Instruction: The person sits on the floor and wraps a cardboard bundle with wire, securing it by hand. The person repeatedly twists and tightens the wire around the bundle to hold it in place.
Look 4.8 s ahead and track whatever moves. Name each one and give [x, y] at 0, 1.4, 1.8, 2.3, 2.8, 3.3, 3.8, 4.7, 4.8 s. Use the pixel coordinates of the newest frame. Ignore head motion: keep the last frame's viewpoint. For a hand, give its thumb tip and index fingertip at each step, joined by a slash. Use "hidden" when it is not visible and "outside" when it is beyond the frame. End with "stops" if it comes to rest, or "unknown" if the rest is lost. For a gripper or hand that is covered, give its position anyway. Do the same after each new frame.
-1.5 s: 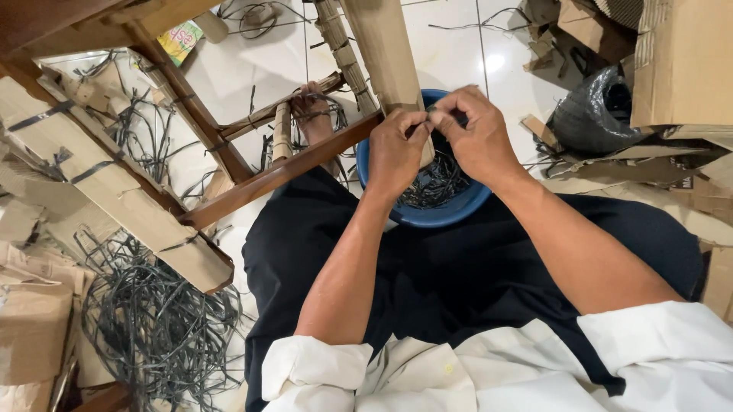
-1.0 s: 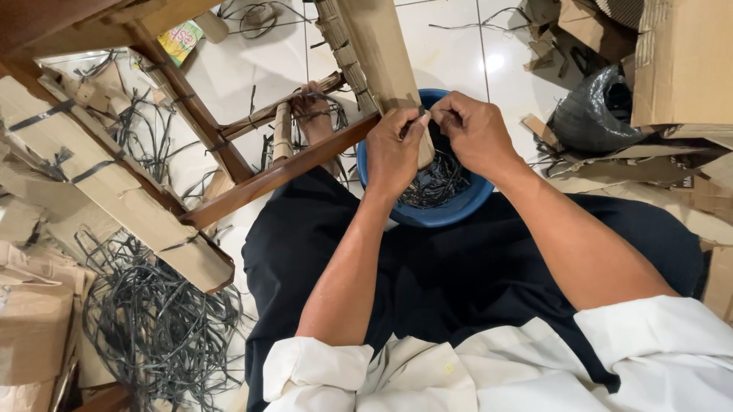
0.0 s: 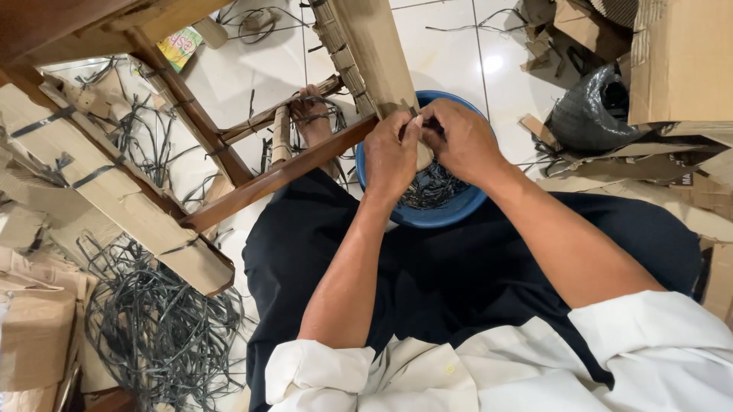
long folded cardboard strip: [381, 55] [379, 56] [379, 56] [388, 60] [390, 65] [391, 66] [386, 64] stops
black plastic tie string: [419, 121] [402, 130] [394, 130] [396, 134] [399, 136] [412, 132] [415, 129] [431, 131] [420, 135]
left hand: [410, 119]/[413, 122] [401, 140]/[409, 142] [406, 146]/[412, 155] [407, 147]/[415, 150] [395, 148]/[403, 158] [397, 138]/[411, 140] [403, 130]/[409, 141] [419, 136]/[419, 124] [418, 136]/[421, 125]
right hand: [420, 132]/[421, 120] [412, 124]/[416, 112] [391, 118]/[409, 93] [383, 122]/[399, 103] [394, 118]/[425, 113] [430, 114]/[446, 128] [429, 74]/[441, 98] [449, 131]/[452, 137] [428, 140]/[430, 148]

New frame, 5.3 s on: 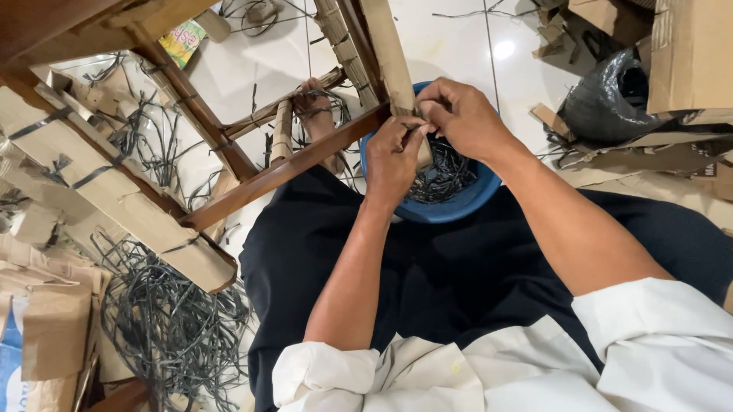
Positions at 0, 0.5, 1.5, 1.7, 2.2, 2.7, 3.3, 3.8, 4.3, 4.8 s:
left hand: [420, 124]/[425, 120] [402, 127]/[407, 119] [413, 121]/[419, 118] [414, 121]/[412, 108] [414, 125]/[421, 116] [415, 119]/[419, 116] [411, 123]/[399, 110] [414, 134]/[401, 101] [411, 133]/[397, 100] [408, 139]/[409, 130]
right hand: [425, 106]/[418, 103] [429, 102]/[417, 99] [438, 84]/[447, 112] [436, 101]/[445, 119] [419, 108]/[428, 125] [426, 114]/[423, 110] [424, 122]/[417, 115] [426, 120]/[419, 116] [422, 129]/[420, 125] [422, 121]/[419, 130]

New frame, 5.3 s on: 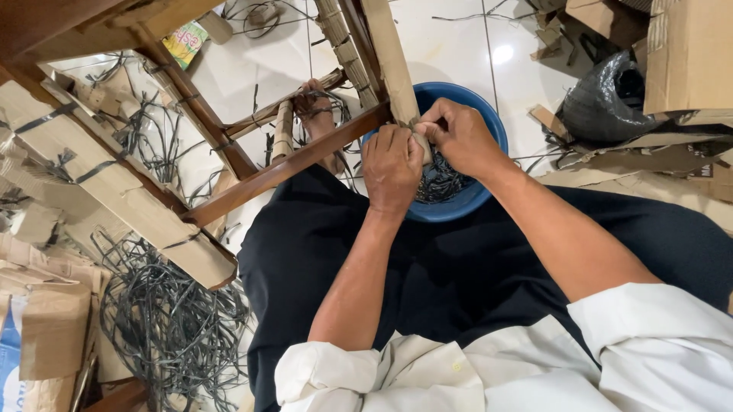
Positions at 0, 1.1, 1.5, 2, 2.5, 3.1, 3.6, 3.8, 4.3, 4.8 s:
long folded cardboard strip: [389, 53] [389, 53] [389, 53] [389, 53] [370, 26] outside outside [347, 2] [348, 1] [362, 23]
left hand: [410, 135]/[408, 135] [416, 142]/[416, 142] [421, 136]/[426, 142] [383, 94]/[379, 86] outside outside outside outside outside outside
right hand: [421, 117]/[424, 126] [427, 108]/[425, 121] [427, 104]/[421, 121] [441, 81]/[432, 75] [374, 20]/outside outside outside outside outside [333, 14]/[347, 11]

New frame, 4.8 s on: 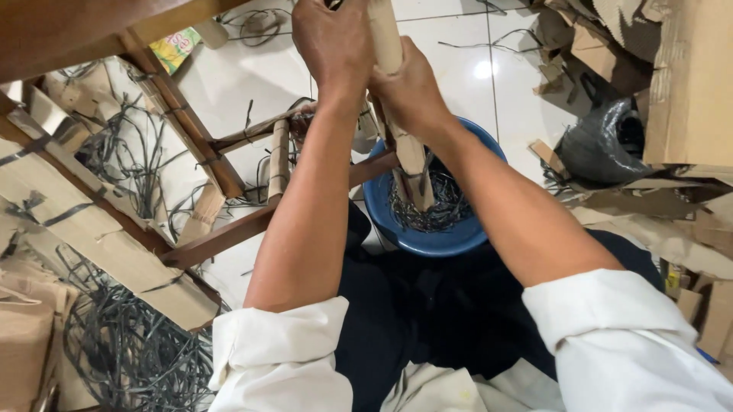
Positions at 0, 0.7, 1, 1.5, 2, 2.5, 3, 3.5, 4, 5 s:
long folded cardboard strip: [392, 74] [390, 88] [388, 102] [387, 102] [378, 72] stops
black plastic tie string: hidden hidden hidden [449, 175] [468, 79] [470, 39] [456, 31] [443, 15] [394, 55] [386, 32]
left hand: outside/[347, 14] [373, 40]/[368, 54] [366, 56]/[359, 69] [366, 42]/[351, 55] [455, 91]/[442, 117] [384, 59]/[388, 81] [348, 59]/[350, 87] [308, 59]/[313, 78] [348, 33]/[375, 49] [331, 51]/[328, 84]
right hand: [359, 60]/[371, 53] [366, 94]/[365, 77] [438, 163]/[437, 167] [442, 154]/[440, 165] [482, 82]/[482, 107] [561, 6]/[553, 33] outside outside [391, 30]/[399, 51] [398, 18]/[408, 38]

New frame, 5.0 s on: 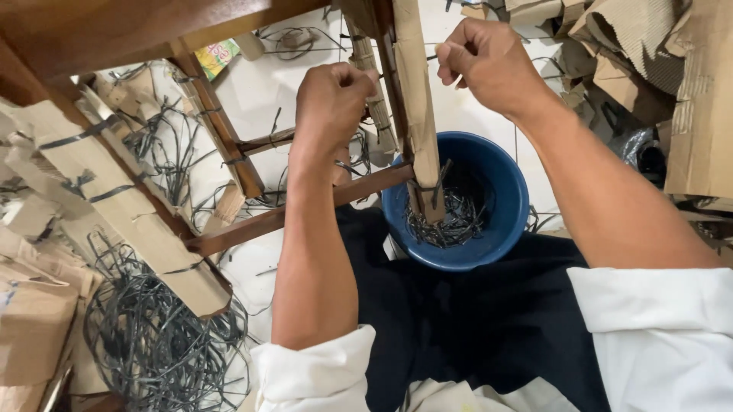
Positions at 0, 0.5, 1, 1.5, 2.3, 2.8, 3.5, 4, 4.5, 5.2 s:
black plastic tie string: [428, 58] [427, 58] [416, 48] [399, 45] [406, 73] [406, 64] [406, 66] [429, 56] [432, 44] [424, 54]
left hand: [377, 72]/[371, 101] [420, 78]/[428, 49] [424, 56]/[424, 68] [399, 61]/[390, 33] [415, 82]/[399, 68] [405, 74]/[399, 78] [390, 59]/[397, 64] [411, 59]/[419, 64] [421, 64]/[425, 62] [424, 61]/[426, 60]
right hand: [440, 47]/[447, 65] [427, 60]/[439, 71] [425, 51]/[424, 34] [411, 67]/[406, 48] [425, 67]/[424, 83] [412, 56]/[409, 68] [428, 29]/[434, 54] [453, 28]/[461, 56] [466, 1]/[441, 17] [427, 49]/[429, 67]

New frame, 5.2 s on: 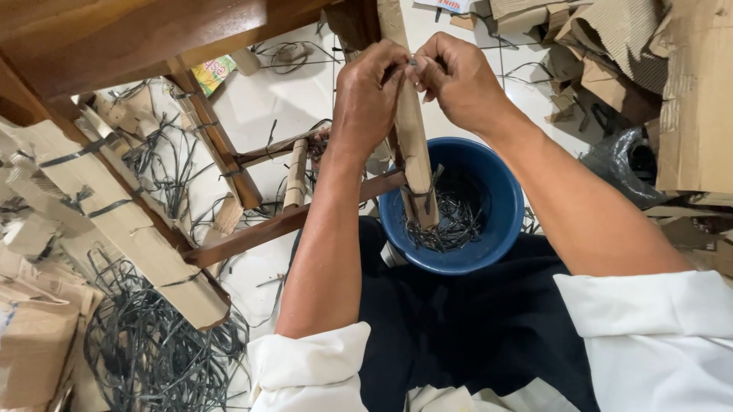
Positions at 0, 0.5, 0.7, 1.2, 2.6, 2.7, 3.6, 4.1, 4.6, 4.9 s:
long folded cardboard strip: [409, 97] [409, 97] [409, 97] [409, 97] [409, 97] [409, 97] [409, 97] [409, 97] [422, 134] [419, 124]
black plastic tie string: [411, 63] [410, 60] [412, 68] [398, 57] [397, 55] [401, 63] [404, 70] [411, 87] stops
left hand: [411, 70]/[413, 68] [406, 58]/[399, 62] [406, 59]/[395, 66] [392, 63]/[386, 40] [387, 78]/[387, 49] [390, 78]/[386, 48] [383, 83]/[383, 81] [385, 95]/[381, 94] [423, 121]/[409, 114] [421, 117]/[412, 113]
right hand: [413, 58]/[416, 75] [410, 60]/[402, 63] [416, 60]/[418, 70] [407, 62]/[398, 60] [413, 70]/[410, 76] [418, 70]/[413, 83] [426, 68]/[420, 71] [435, 76]/[437, 84] [485, 181]/[495, 191] [475, 192]/[485, 196]

